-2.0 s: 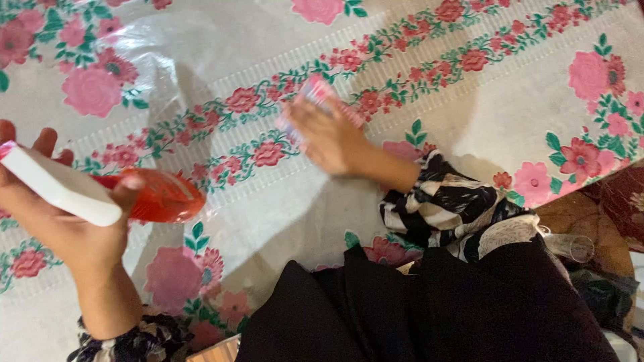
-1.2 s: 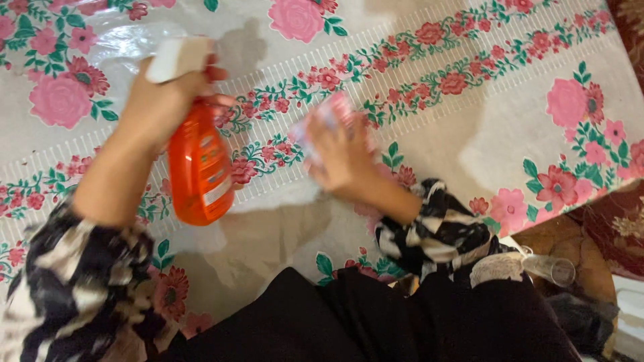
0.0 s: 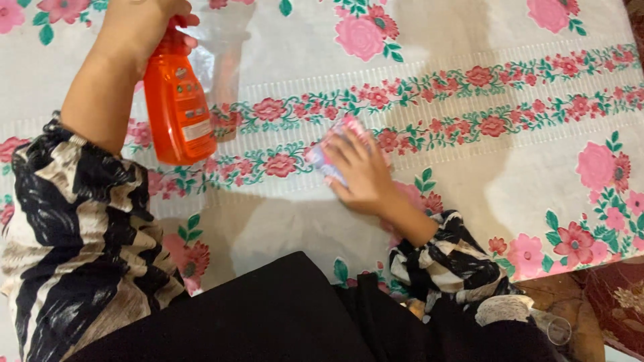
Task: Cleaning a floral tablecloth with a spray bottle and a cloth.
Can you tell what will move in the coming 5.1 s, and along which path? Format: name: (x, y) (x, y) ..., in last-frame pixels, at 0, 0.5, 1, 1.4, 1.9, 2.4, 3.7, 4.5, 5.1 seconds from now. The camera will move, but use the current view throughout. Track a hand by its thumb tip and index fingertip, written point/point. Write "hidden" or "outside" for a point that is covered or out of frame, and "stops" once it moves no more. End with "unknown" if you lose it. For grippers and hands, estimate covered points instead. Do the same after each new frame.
orange spray bottle with white trigger head: (173, 80) (109, 100) (64, 100) (56, 83) (55, 76) (63, 79) (60, 97) (177, 189) (296, 237)
pink patterned cleaning cloth: (342, 149) (377, 82) (374, 11) outside outside (406, 5) (409, 112) (308, 208) (453, 190)
left hand: (184, 8)/(184, 6) (88, 14)/(88, 2) (34, 74)/outside (34, 62)/outside (26, 46)/outside (33, 57)/outside (25, 64)/(49, 73) (181, 148)/(170, 121) (343, 208)/(347, 196)
right hand: (327, 178)/(324, 144) (354, 95)/(365, 63) outside (183, 8)/outside outside (386, 2)/outside (387, 120)/(400, 95) (286, 242)/(290, 206) (421, 199)/(440, 174)

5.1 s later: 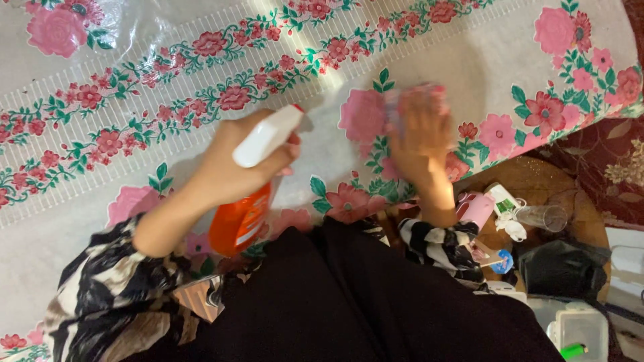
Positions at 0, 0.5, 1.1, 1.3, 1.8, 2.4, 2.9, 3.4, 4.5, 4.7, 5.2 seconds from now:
orange spray bottle with white trigger head: (250, 191) (283, 140) (250, 86) (227, 94) (196, 81) (202, 78) (201, 75) (142, 44) (168, 82) (175, 81) (180, 78)
pink patterned cleaning cloth: (419, 111) (433, 106) (431, 56) (432, 12) (344, 6) outside outside outside outside outside outside
left hand: (289, 152)/(293, 138) (329, 86)/(329, 97) (269, 17)/(283, 9) (240, 33)/(253, 15) (205, 38)/(207, 15) (221, 48)/(225, 22) (229, 48)/(220, 14) (146, 27)/(134, 10) (204, 99)/(151, 48) (210, 105)/(159, 42) (215, 99)/(168, 38)
right hand: (389, 129)/(402, 97) (404, 120)/(425, 87) (405, 74)/(419, 38) (407, 29)/outside (318, 32)/outside (312, 18)/outside outside (217, 37)/outside outside outside outside

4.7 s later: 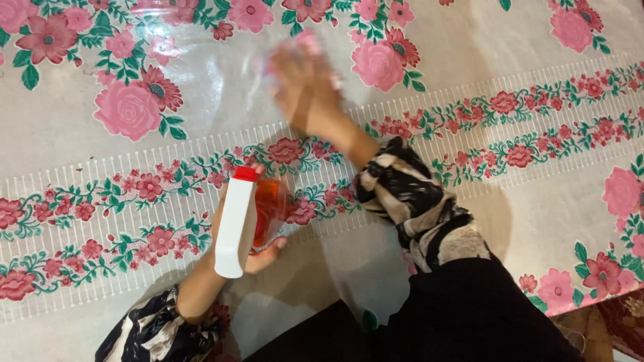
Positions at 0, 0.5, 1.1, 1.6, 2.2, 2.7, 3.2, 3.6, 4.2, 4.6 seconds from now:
orange spray bottle with white trigger head: (255, 214) (257, 202) (265, 202) (262, 202) (257, 198) (253, 184) (252, 176) (250, 176) (252, 179) (257, 181)
pink patterned cleaning cloth: (299, 62) outside outside (248, 20) (461, 14) (405, 45) (306, 98) (348, 148) (505, 144) (511, 153)
left hand: (281, 238)/(251, 178) (285, 228)/(256, 166) (289, 227)/(266, 179) (286, 228)/(269, 177) (279, 222)/(256, 163) (279, 211)/(260, 157) (282, 202)/(261, 148) (282, 201)/(254, 146) (284, 205)/(256, 149) (290, 205)/(261, 148)
right hand: (275, 88)/(272, 56) (360, 11)/outside (333, 3)/outside (237, 41)/(229, 14) (440, 16)/outside (381, 46)/(400, 18) (290, 122)/(287, 88) (335, 177)/(328, 144) (478, 143)/(501, 122) (480, 144)/(513, 129)

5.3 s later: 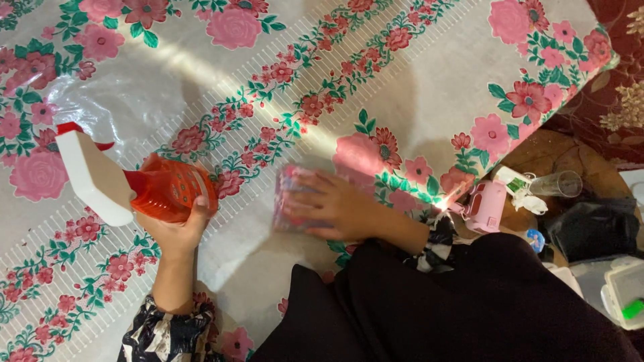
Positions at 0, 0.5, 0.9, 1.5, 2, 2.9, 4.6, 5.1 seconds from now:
orange spray bottle with white trigger head: (149, 187) (151, 185) (149, 186) (147, 169) (155, 189) stops
pink patterned cleaning cloth: (302, 199) (408, 101) (444, 99) (340, 164) (268, 229) (220, 267) (183, 252) (9, 294)
left hand: (203, 195)/(157, 164) (205, 194)/(155, 167) (204, 192)/(155, 166) (205, 182)/(137, 161) (171, 235)/(64, 220) (256, 278)/(224, 248) (217, 251)/(190, 225) (63, 281)/(21, 280)
right hand: (305, 231)/(285, 207) (389, 129)/(392, 97) (413, 111)/(437, 85) (321, 197)/(325, 159) (269, 275)/(254, 232) (329, 230)/(323, 186) (280, 228)/(274, 192) (277, 229)/(272, 194)

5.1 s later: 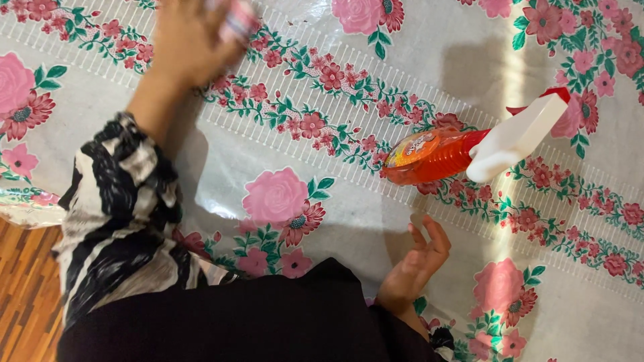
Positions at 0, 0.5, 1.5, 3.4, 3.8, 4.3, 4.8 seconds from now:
orange spray bottle with white trigger head: (459, 151) (459, 151) (456, 143) hidden (508, 157) (494, 212) (496, 247)
pink patterned cleaning cloth: (223, 16) (286, 17) hidden (339, 129) (341, 126) (297, 55) outside
left hand: (249, 57)/(239, 20) (317, 31)/outside unknown
right hand: (417, 254)/(433, 226) (412, 247)/(428, 219) (433, 132)/(526, 103) unknown

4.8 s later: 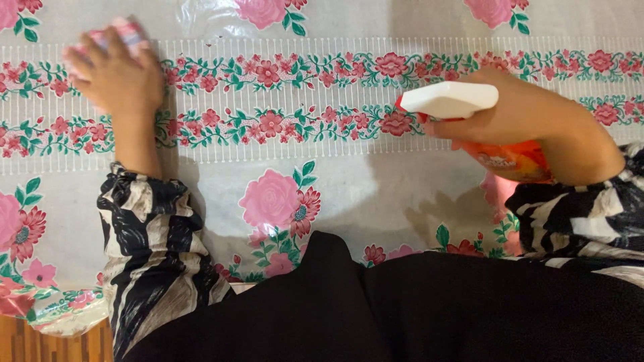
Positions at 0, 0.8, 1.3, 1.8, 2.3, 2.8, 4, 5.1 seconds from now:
orange spray bottle with white trigger head: (493, 143) (480, 159) (489, 146) (484, 153) stops
pink patterned cleaning cloth: (113, 48) (379, 154) outside outside (415, 1) outside outside outside
left hand: (141, 44)/(103, 24) (379, 189)/(406, 164) outside outside (439, 17)/outside outside outside outside
right hand: (435, 132)/(426, 118) (484, 138)/(499, 112) (503, 125)/(523, 120) (532, 203)/(529, 111) (572, 72)/(526, 45) (478, 42)/(472, 37) (463, 42)/(458, 37) (461, 35)/(456, 32)

